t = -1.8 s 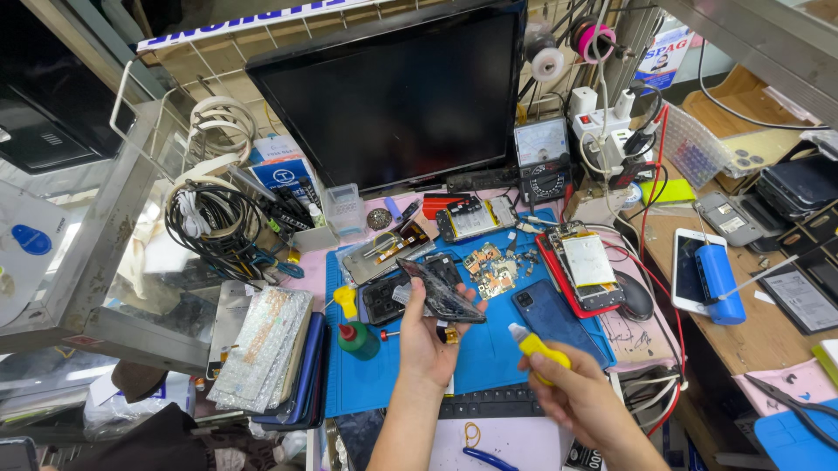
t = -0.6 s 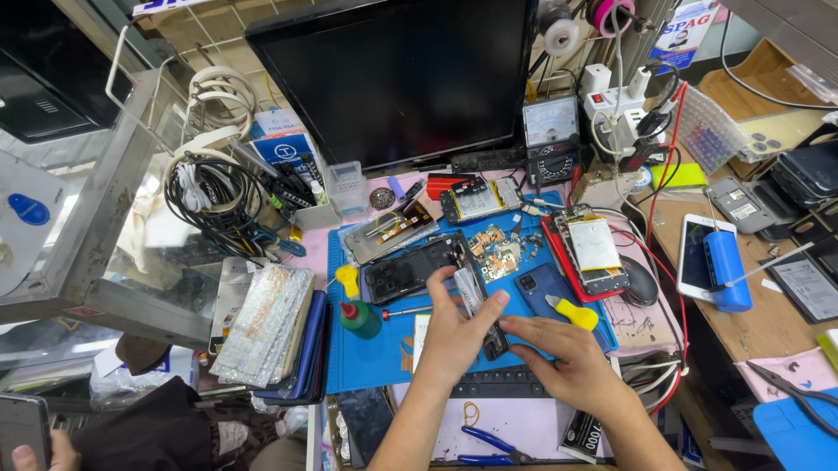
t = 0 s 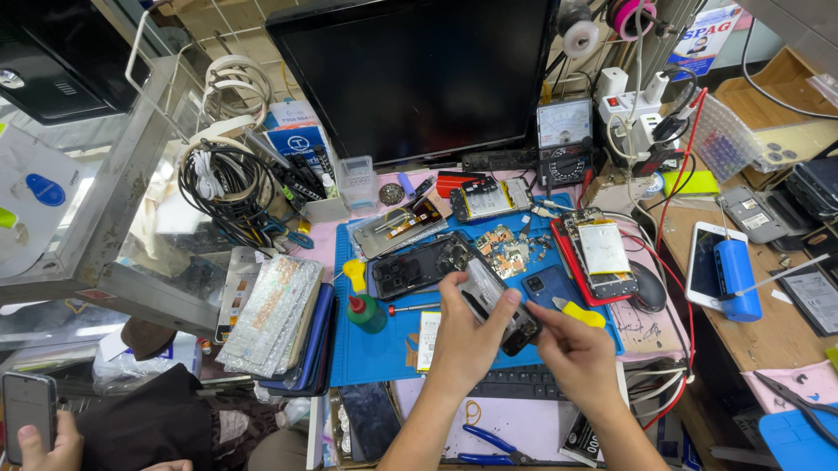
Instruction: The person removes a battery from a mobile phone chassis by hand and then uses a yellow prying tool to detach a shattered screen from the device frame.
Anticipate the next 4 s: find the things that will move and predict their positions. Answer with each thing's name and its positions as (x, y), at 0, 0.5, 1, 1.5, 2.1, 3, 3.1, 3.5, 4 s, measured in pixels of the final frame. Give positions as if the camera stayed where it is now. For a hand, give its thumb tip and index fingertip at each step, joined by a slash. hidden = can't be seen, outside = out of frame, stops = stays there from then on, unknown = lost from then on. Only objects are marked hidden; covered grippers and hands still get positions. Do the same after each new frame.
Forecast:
phone chassis frame: (490, 296) (497, 299) (488, 315) (491, 299) (489, 305) (481, 304) (483, 303) (479, 298) (478, 297)
left hand: (511, 293)/(466, 275) (493, 308)/(436, 262) (513, 332)/(441, 267) (499, 330)/(446, 252) (508, 352)/(450, 257) (492, 351)/(502, 276) (485, 350)/(493, 280) (468, 335)/(506, 287) (463, 329)/(505, 285)
right hand: (541, 332)/(534, 305) (557, 334)/(548, 309) (546, 361)/(537, 334) (551, 353)/(544, 330) (550, 354)/(548, 332) (545, 362)/(549, 323) (562, 354)/(565, 318) (581, 340)/(584, 314) (580, 334)/(585, 312)

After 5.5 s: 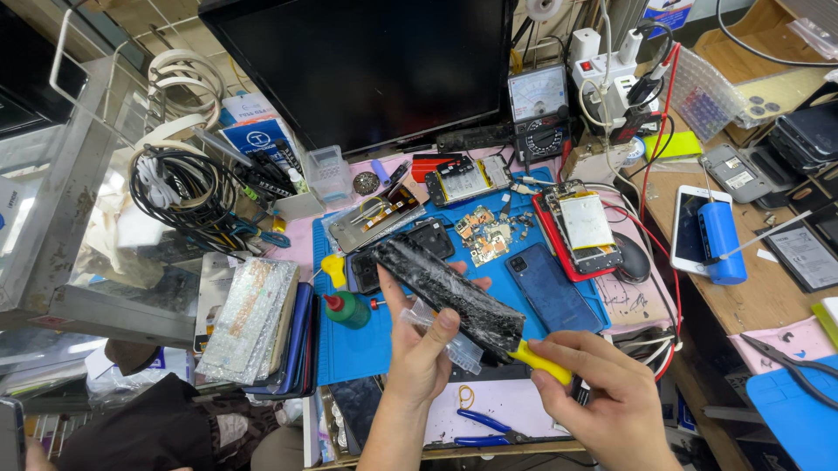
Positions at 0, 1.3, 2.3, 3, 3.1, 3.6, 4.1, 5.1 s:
yellow prying tool: (538, 361) (505, 352) (480, 356) (478, 355) (485, 356) (471, 346) (476, 343) (505, 345)
phone chassis frame: (448, 301) (435, 309) (440, 331) (438, 337) (437, 337) (435, 328) (438, 328) (442, 330)
shattered phone screen: (450, 294) (437, 301) (443, 322) (442, 325) (440, 325) (438, 319) (445, 317) (446, 317)
left hand: (452, 315)/(391, 249) (469, 330)/(405, 268) (457, 344)/(413, 297) (445, 336)/(400, 286) (443, 332)/(399, 286) (461, 338)/(418, 279) (473, 341)/(425, 287) (454, 326)/(408, 278)
right hand: (541, 383)/(540, 348) (505, 363)/(511, 341) (479, 369)/(487, 346) (474, 365)/(486, 348) (480, 365)/(489, 348) (470, 358)/(473, 334) (475, 356)/(480, 335) (503, 358)/(509, 330)

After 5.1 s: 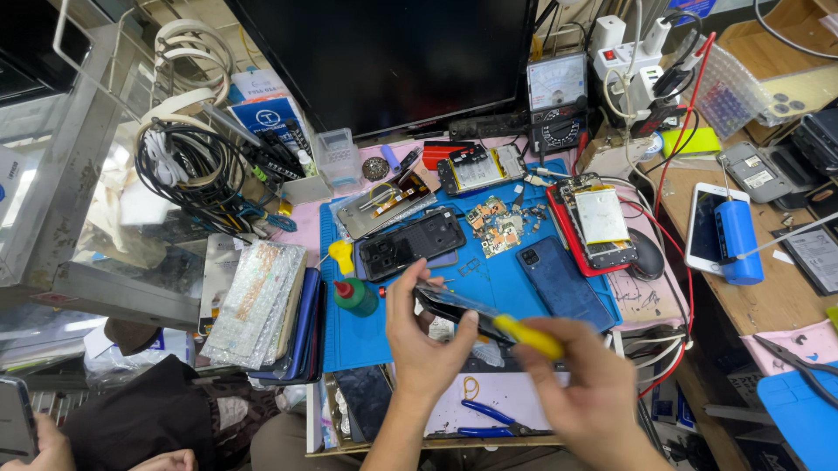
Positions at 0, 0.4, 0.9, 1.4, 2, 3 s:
yellow prying tool: (528, 335) (535, 329) (543, 335) (557, 316) (570, 302) (591, 306)
phone chassis frame: (458, 318) (472, 339) (459, 339) (469, 327) (457, 330) (416, 320)
shattered phone screen: (463, 305) (479, 322) (491, 317) (508, 301) (517, 305) (541, 302)
left hand: (471, 315)/(425, 263) (474, 335)/(438, 265) (443, 325)/(435, 267) (458, 306)/(454, 287) (443, 305)/(440, 284) (419, 327)/(381, 327)
right hand: (522, 348)/(529, 320) (502, 367)/(513, 311) (513, 332)/(521, 326) (528, 312)/(535, 310) (547, 303)/(548, 300) (560, 300)/(563, 301)

